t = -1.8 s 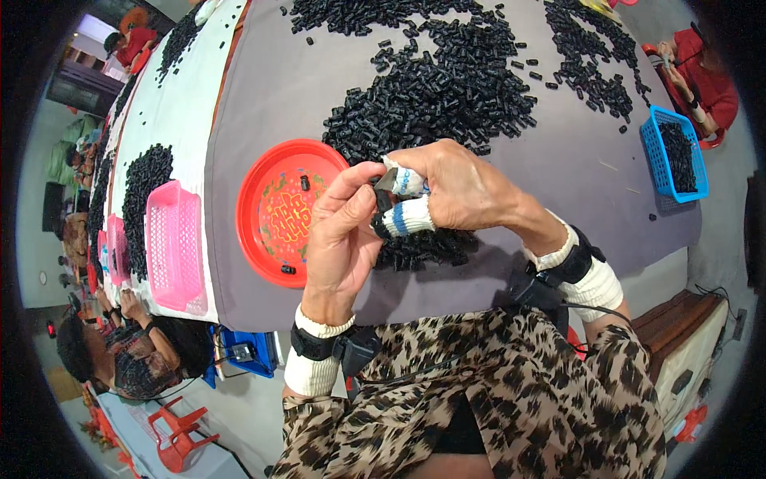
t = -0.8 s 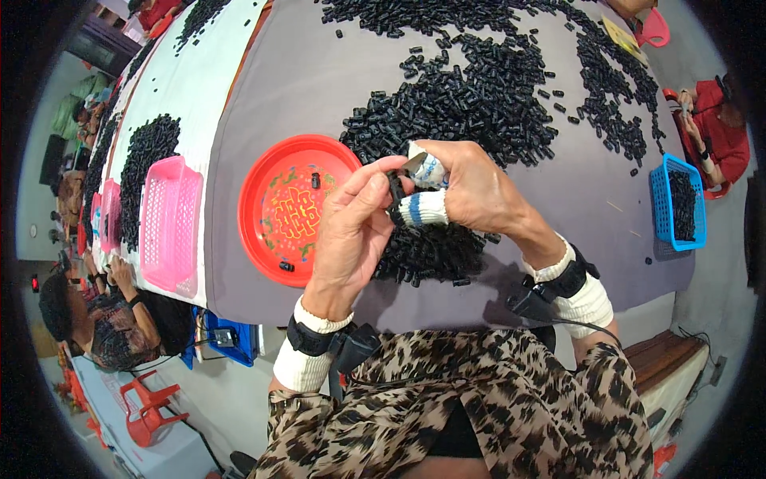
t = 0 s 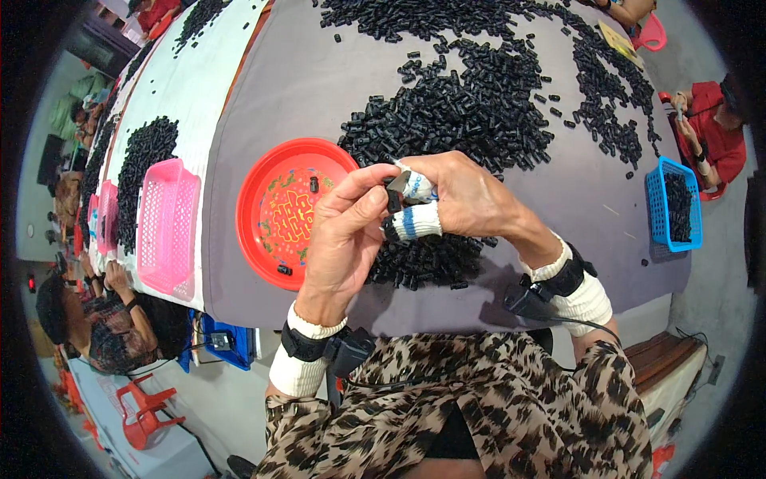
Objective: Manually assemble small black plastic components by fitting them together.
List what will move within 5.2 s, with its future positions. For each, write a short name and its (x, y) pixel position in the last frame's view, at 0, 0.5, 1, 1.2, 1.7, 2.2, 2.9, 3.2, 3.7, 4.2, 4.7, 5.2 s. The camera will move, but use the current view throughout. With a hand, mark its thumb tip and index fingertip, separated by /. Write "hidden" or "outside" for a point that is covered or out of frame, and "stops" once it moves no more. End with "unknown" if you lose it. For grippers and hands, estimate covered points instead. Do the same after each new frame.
small trimming blade with cloth-wrapped handle: (405, 183) (412, 180) (416, 181) (412, 187) (420, 167) (390, 177) (390, 189) (408, 189) (487, 155) (504, 169) (417, 151) (390, 128)
small black plastic component: (394, 201) (399, 199) (402, 198) (399, 200) (398, 187) (381, 194) (387, 204) (372, 194) (283, 203) stops
small black plastic component: hidden hidden hidden hidden hidden hidden hidden hidden hidden hidden (381, 189) (357, 161)
left hand: (377, 189)/(392, 168) (386, 190)/(400, 168) (392, 188)/(404, 168) (393, 186)/(405, 167) (381, 180)/(396, 165) (346, 185)/(369, 170) (360, 187)/(377, 177) (346, 183)/(360, 173) (383, 188)/(379, 177) (433, 172)/(428, 162) (370, 189)/(374, 174) (331, 158)/(340, 137)
right hand: (393, 225)/(407, 196) (402, 224)/(416, 194) (406, 224)/(419, 197) (404, 225)/(415, 198) (402, 211)/(416, 192) (379, 220)/(390, 198) (379, 231)/(379, 202) (399, 224)/(411, 204) (473, 174)/(484, 179) (493, 192)/(501, 194) (405, 190)/(418, 177) (372, 176)/(378, 160)

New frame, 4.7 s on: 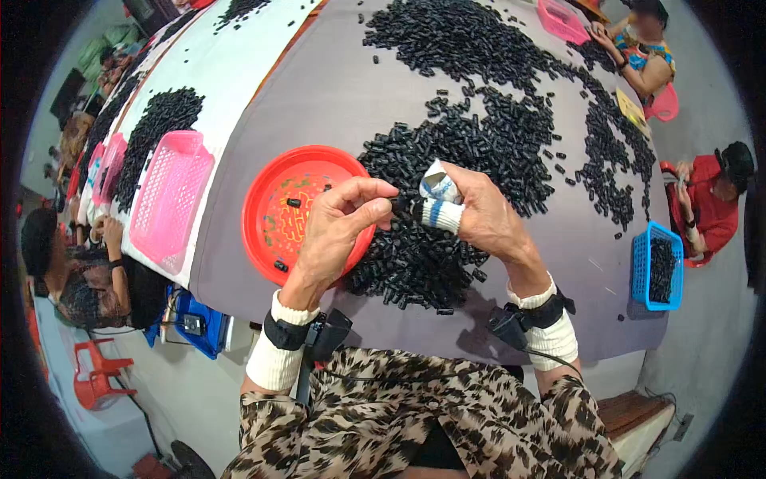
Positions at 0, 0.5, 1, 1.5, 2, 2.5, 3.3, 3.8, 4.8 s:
small trimming blade with cloth-wrapped handle: (436, 178) (423, 153) (453, 143) (450, 166) (420, 182) (422, 190) (425, 193) (425, 199) (439, 193)
small black plastic component: (396, 206) (387, 175) (410, 163) (404, 177) (406, 198) (410, 205) (414, 206) (416, 209) (422, 207)
left hand: (387, 203)/(392, 191) (366, 167)/(375, 151) (396, 158)/(403, 131) (386, 170)/(401, 147) (389, 185)/(408, 166) (391, 185)/(408, 168) (402, 192)/(417, 172) (401, 192)/(417, 175) (412, 192)/(425, 177)
right hand: (419, 211)/(431, 201) (399, 191)/(405, 178) (423, 178)/(430, 167) (422, 202)/(432, 183) (409, 228)/(416, 198) (412, 232)/(429, 211) (419, 230)/(434, 213) (420, 231)/(433, 214) (429, 233)/(438, 212)

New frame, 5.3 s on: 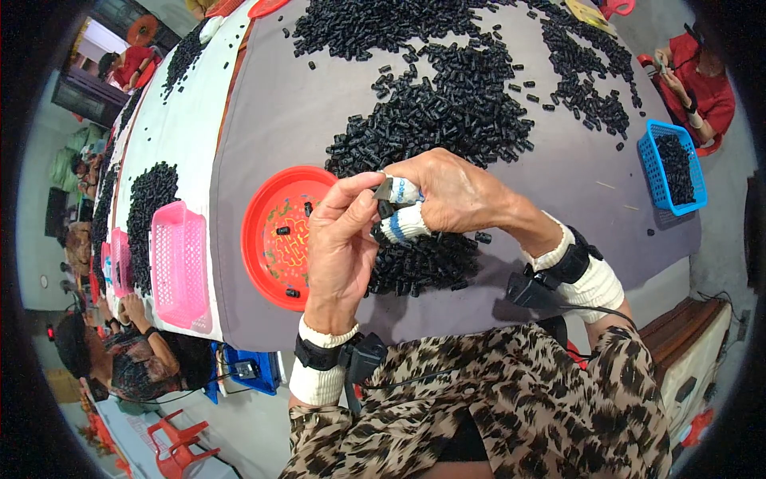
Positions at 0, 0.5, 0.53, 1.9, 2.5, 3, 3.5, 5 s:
small trimming blade with cloth-wrapped handle: (388, 189) (397, 181) (398, 178) (384, 190) (406, 185) (436, 185) (455, 207) (389, 203)
small black plastic component: (384, 208) (378, 195) (379, 195) (377, 206) (388, 205) (413, 213) (437, 223) (373, 217)
left hand: (364, 196)/(373, 176) (363, 188)/(373, 169) (364, 188)/(373, 168) (363, 203)/(373, 176) (373, 195)/(383, 174) (396, 202)/(406, 184) (430, 222)/(438, 195) (350, 206)/(368, 191)
right hand: (391, 229)/(397, 206) (391, 225)/(395, 203) (386, 223)/(395, 199) (379, 229)/(396, 206) (400, 223)/(409, 203) (414, 226)/(428, 208) (431, 245)/(437, 224) (383, 247)/(392, 220)

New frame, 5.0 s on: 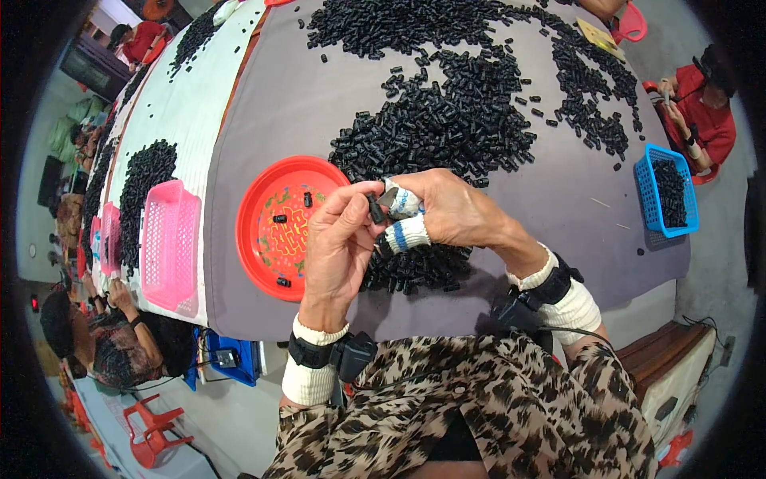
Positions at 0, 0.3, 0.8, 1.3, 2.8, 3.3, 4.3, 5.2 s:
small trimming blade with cloth-wrapped handle: (393, 198) (384, 207) (465, 166) (470, 194) (431, 130) (410, 131) (425, 144) (433, 145)
small black plastic component: (376, 210) (375, 215) (335, 212) (307, 210) stops
small black plastic component: hidden hidden hidden hidden (404, 169) (364, 160) (387, 165) (389, 162)
left hand: (354, 197)/(372, 184) (356, 196)/(372, 186) (319, 206)/(321, 199) (392, 205)/(379, 200) (391, 178)/(392, 161) (351, 159)/(362, 138) (376, 160)/(378, 138) (372, 157)/(383, 134)
right hand: (383, 240)/(393, 215) (382, 246)/(386, 222) (452, 187)/(456, 188) (461, 213)/(470, 215) (412, 164)/(409, 152) (392, 184)/(399, 150) (400, 180)/(396, 143) (402, 183)/(412, 143)

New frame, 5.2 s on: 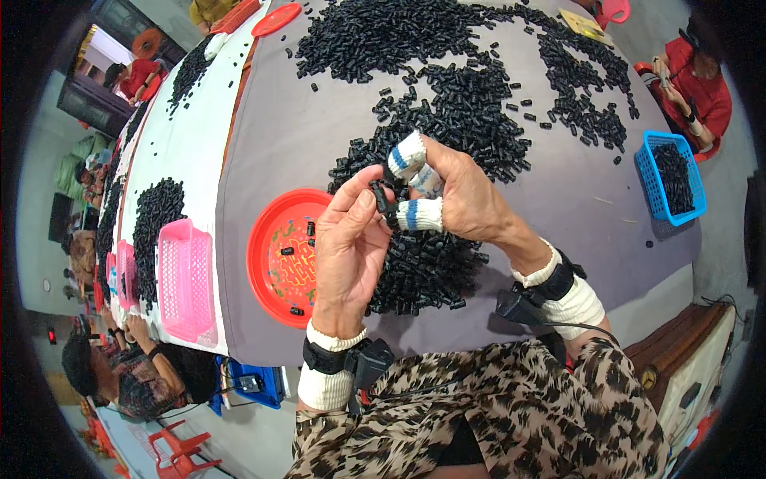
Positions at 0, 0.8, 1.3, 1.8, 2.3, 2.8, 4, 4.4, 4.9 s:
small trimming blade with cloth-wrapped handle: (420, 176) (383, 188) (387, 194) (400, 183) (400, 189) (402, 189) (406, 201) (414, 187) (410, 190)
small black plastic component: (379, 196) (373, 204) (379, 212) (385, 202) (392, 209) (395, 207) (399, 210) (398, 200) (398, 206)
left hand: (362, 194)/(372, 168) (349, 196)/(366, 173) (357, 197)/(372, 180) (360, 191)/(376, 173) (370, 196)/(384, 176) (377, 192)/(388, 177) (385, 194)/(396, 180) (391, 198)/(395, 178) (379, 193)/(392, 177)
right hand: (393, 217)/(400, 175) (384, 240)/(382, 203) (387, 235)/(394, 207) (391, 233)/(407, 206) (395, 239)/(412, 205) (394, 232)/(410, 206) (401, 232)/(418, 211) (402, 233)/(417, 205) (399, 234)/(413, 206)

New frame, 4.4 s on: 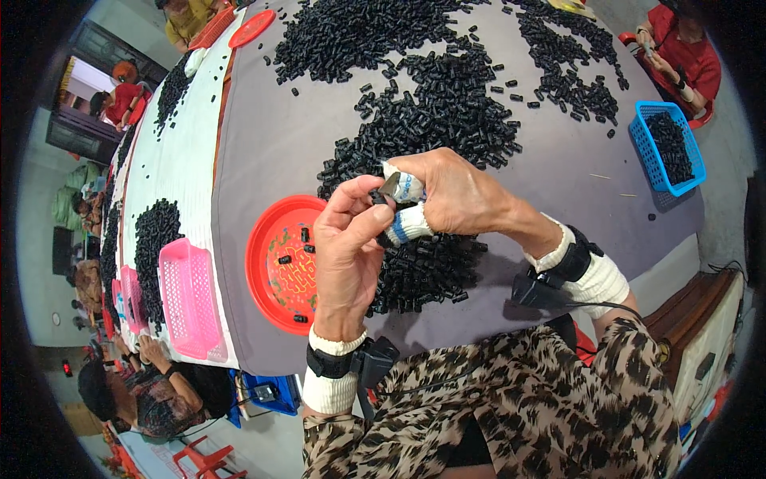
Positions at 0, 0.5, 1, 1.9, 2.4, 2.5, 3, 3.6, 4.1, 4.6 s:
small trimming blade with cloth-wrapped handle: (395, 184) (391, 188) (388, 192) (385, 192) (388, 198) (391, 191) (390, 200) (398, 183) (387, 203) (380, 192)
small black plastic component: (379, 200) (381, 206) (382, 211) (377, 211) (382, 214) (383, 211) (383, 214) (381, 205) (378, 216) (370, 206)
left hand: (372, 199)/(375, 178) (359, 196)/(372, 177) (360, 199)/(369, 182) (357, 200)/(367, 183) (363, 196)/(373, 179) (363, 196)/(375, 179) (362, 196)/(374, 181) (363, 195)/(375, 180) (356, 198)/(369, 183) (365, 206)/(364, 185)

